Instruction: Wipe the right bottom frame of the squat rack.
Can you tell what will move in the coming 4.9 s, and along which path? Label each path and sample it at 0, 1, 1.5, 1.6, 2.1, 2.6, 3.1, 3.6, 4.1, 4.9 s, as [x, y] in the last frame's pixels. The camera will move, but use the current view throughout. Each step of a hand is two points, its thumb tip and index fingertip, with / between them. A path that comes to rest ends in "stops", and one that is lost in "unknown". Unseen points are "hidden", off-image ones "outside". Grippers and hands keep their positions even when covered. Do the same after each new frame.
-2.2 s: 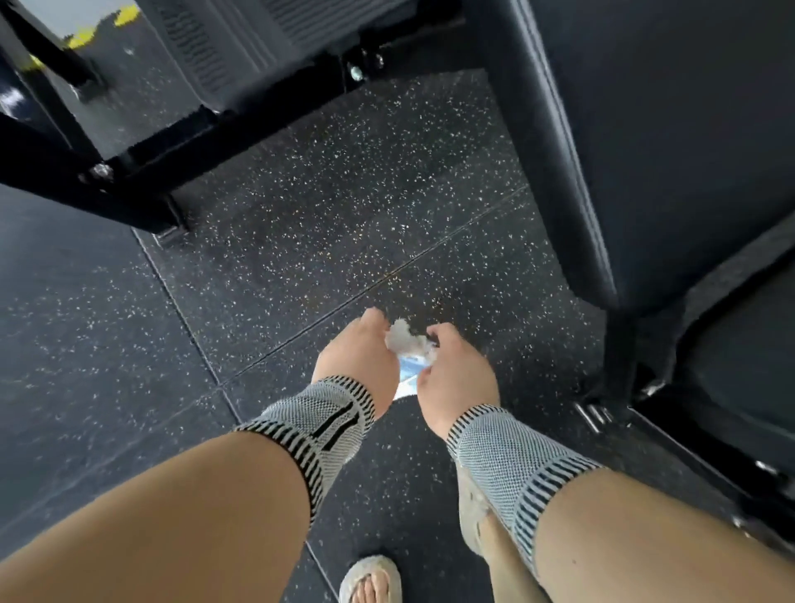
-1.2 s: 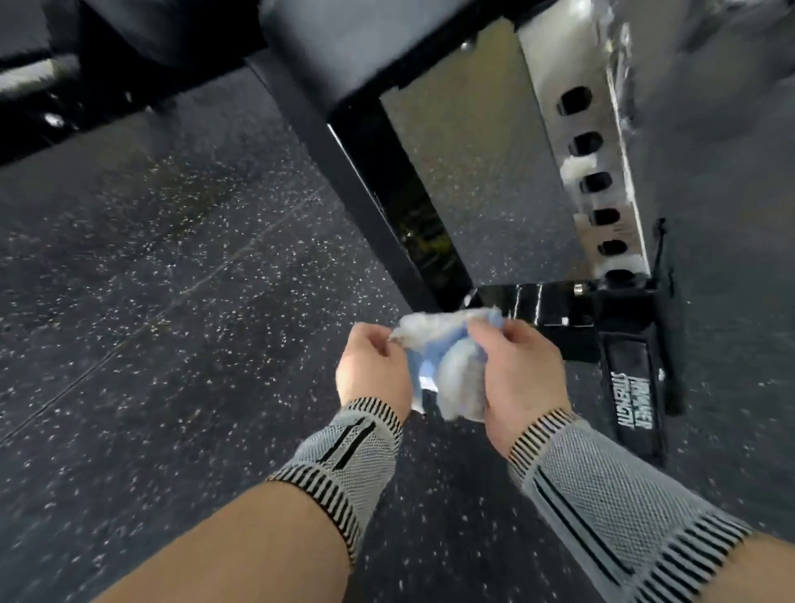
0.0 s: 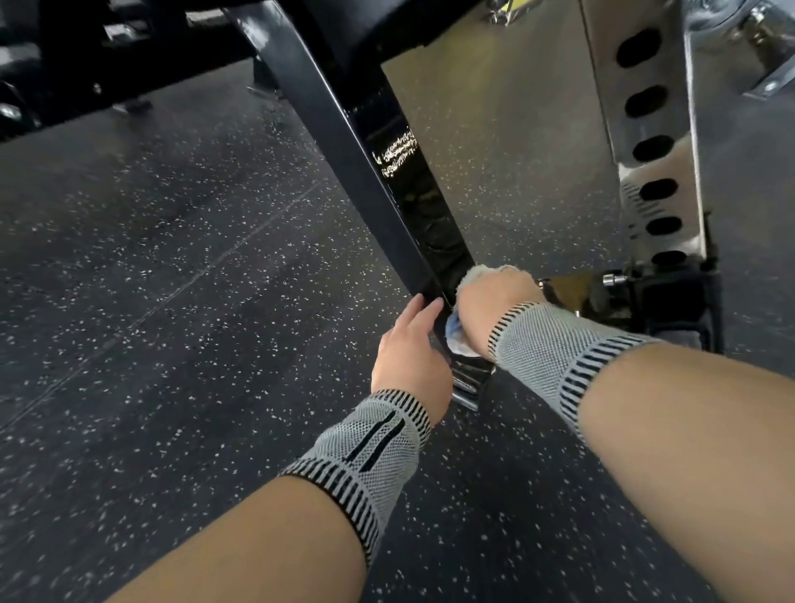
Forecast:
blue and white towel: [467, 311] [500, 280] [479, 283] [504, 277] [484, 284] [468, 297] [449, 324] [444, 386] [630, 440] hidden
left hand: [419, 344]/[438, 285] [417, 350]/[437, 300] [423, 361]/[441, 297] [413, 360]/[428, 292] [411, 356]/[429, 295] [412, 371]/[434, 313] [381, 376]/[400, 321] [391, 372]/[412, 314] [518, 330]/[528, 423] unknown
right hand: [458, 320]/[480, 307] [496, 325]/[491, 318] [505, 311]/[502, 291] [485, 326]/[482, 308] [492, 323]/[483, 299] [480, 308]/[475, 304] [468, 342]/[455, 320] [465, 386]/[459, 358] [793, 545]/[736, 425] unknown

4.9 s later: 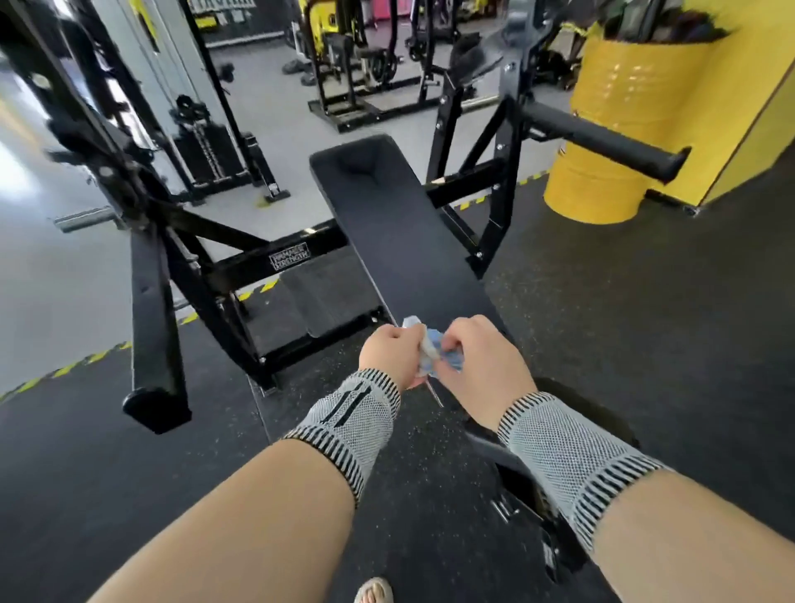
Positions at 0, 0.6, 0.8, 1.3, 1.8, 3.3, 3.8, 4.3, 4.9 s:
blue and white towel: [432, 347] [220, 218] [162, 207] [115, 207] [154, 209] [146, 195] [289, 205] [569, 230] [784, 247]
left hand: [427, 321]/[423, 342] [207, 206]/[213, 212] [151, 212]/[161, 217] [114, 238]/[115, 230] [111, 230]/[116, 225] [112, 184]/[124, 185] [283, 187]/[285, 196] [557, 217]/[561, 228] [756, 233]/[762, 245]
right hand: [434, 358]/[444, 350] [204, 223]/[217, 208] [166, 209]/[160, 201] [138, 208]/[139, 217] [158, 203]/[156, 200] [151, 182]/[149, 184] [287, 179]/[288, 182] [597, 213]/[592, 211] outside

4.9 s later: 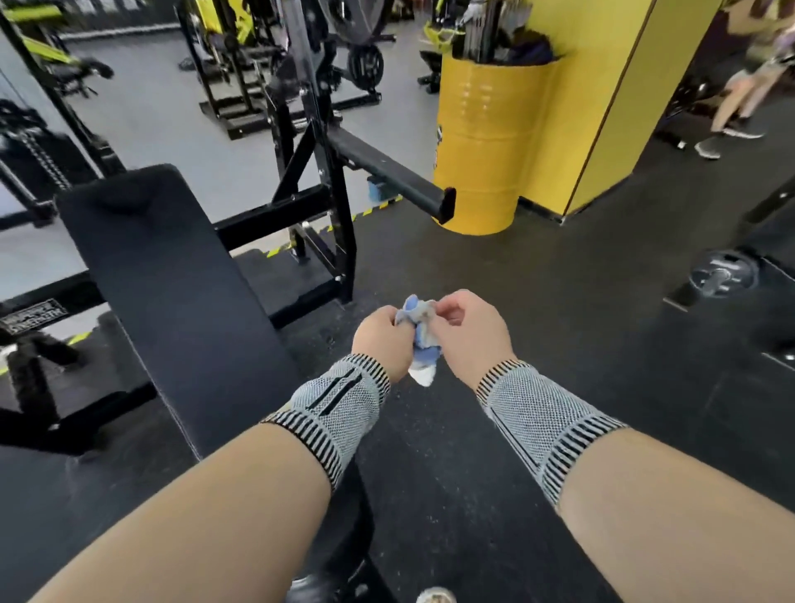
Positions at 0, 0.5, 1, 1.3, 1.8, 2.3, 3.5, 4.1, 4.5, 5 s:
blue and white towel: [420, 337] [404, 229] [332, 200] [300, 189] [296, 200] [290, 201] [327, 120] [341, 113] [402, 100] [538, 118]
left hand: [402, 318]/[405, 334] [389, 227]/[397, 228] [320, 198]/[330, 198] [270, 203]/[273, 199] [264, 216]/[269, 210] [272, 210]/[275, 204] [321, 129]/[321, 128] [329, 112]/[331, 109] [394, 95]/[395, 102] [505, 90]/[504, 97]
right hand: [430, 316]/[433, 314] [401, 214]/[400, 211] [329, 190]/[321, 190] [306, 182]/[299, 182] [296, 202]/[290, 199] [284, 205]/[279, 203] [336, 110]/[333, 110] [343, 106]/[342, 110] [411, 87]/[409, 90] [570, 105]/[570, 98]

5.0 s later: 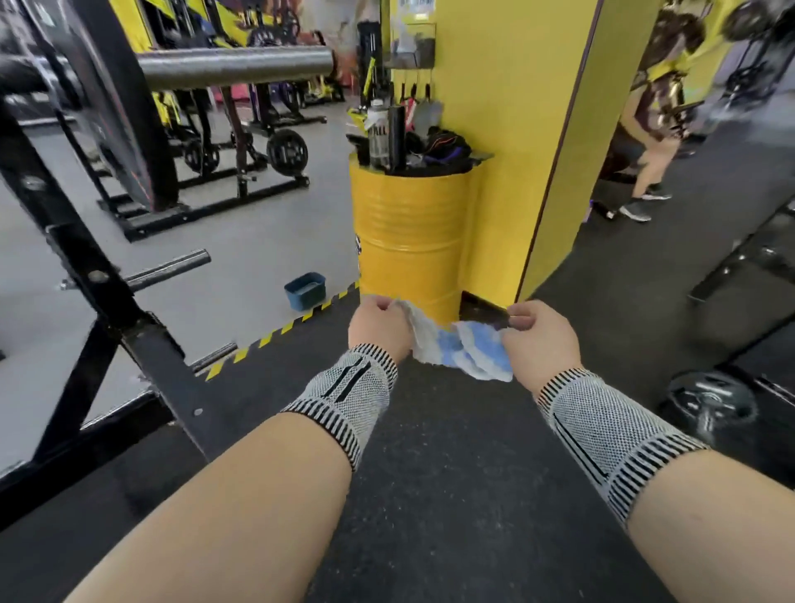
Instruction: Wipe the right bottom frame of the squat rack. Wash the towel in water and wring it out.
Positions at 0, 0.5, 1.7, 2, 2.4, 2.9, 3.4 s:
blue and white towel: [457, 346] [480, 260] [362, 169] [334, 159] [291, 163] [277, 160] [291, 159]
left hand: [392, 298]/[394, 304] [451, 220]/[449, 228] [339, 155]/[335, 163] [309, 142]/[306, 149] [273, 146]/[269, 154] [268, 145]/[268, 153] [297, 150]/[294, 151]
right hand: [508, 328]/[505, 308] [495, 242]/[497, 237] [377, 164]/[373, 167] [345, 145]/[342, 147] [294, 164]/[293, 161] [281, 151]/[284, 151] [292, 160]/[294, 159]

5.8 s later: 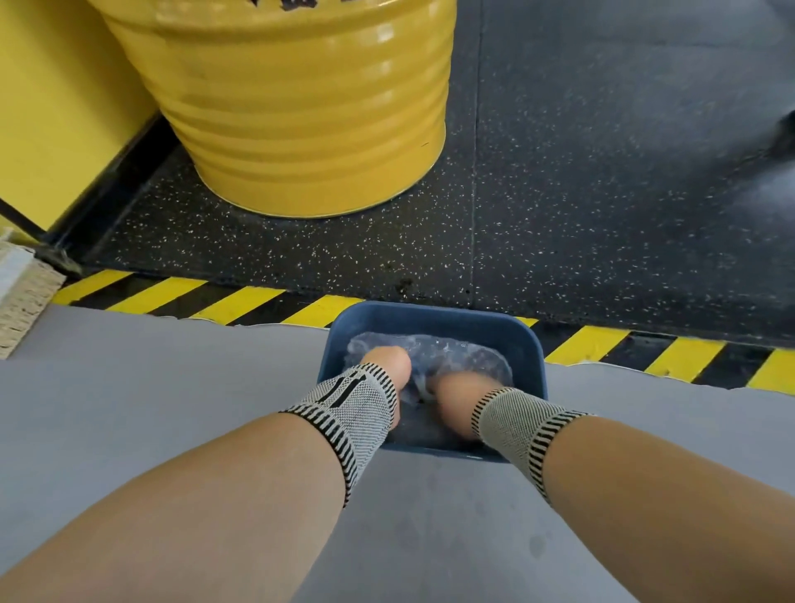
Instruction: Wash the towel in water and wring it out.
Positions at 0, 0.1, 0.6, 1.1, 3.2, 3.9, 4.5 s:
blue and white towel: [424, 364] [423, 365] [419, 371] [410, 390] [417, 360] [417, 369] hidden
left hand: [396, 357]/[392, 362] [400, 362]/[398, 369] [405, 342]/[403, 359] [409, 341]/[431, 358] [418, 362]/[420, 374] [420, 389]/[430, 385] [424, 376]/[420, 364]
right hand: [445, 391]/[452, 387] [447, 395]/[451, 397] [442, 339]/[441, 366] [394, 323]/[391, 362] [424, 365]/[424, 361] [431, 346]/[418, 322] [440, 359]/[434, 345]

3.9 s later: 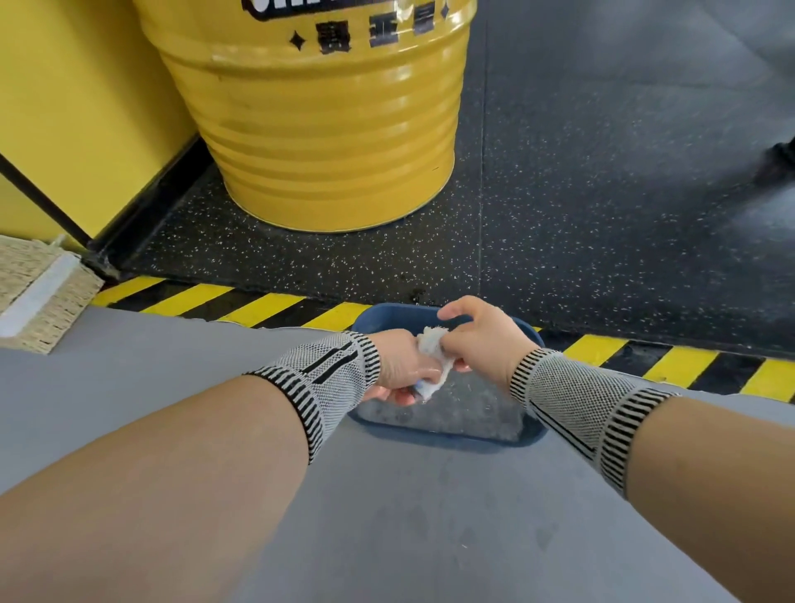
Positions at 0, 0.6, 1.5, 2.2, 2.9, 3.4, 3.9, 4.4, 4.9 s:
blue and white towel: [432, 361] hidden hidden hidden [442, 307] [428, 261] [438, 299] [505, 324] [573, 258]
left hand: [434, 379]/[444, 376] [438, 369]/[434, 359] [454, 394]/[444, 391] [425, 336]/[438, 310] [443, 294]/[446, 312] [410, 201]/[448, 236] [434, 240]/[443, 254] [506, 295]/[519, 270] [534, 240]/[536, 245]
right hand: [445, 340]/[433, 318] [453, 353]/[448, 341] [450, 337]/[450, 331] [445, 351]/[451, 356] [470, 292]/[460, 288] [433, 259]/[424, 264] [409, 219]/[402, 262] [539, 289]/[524, 301] [616, 234]/[616, 240]

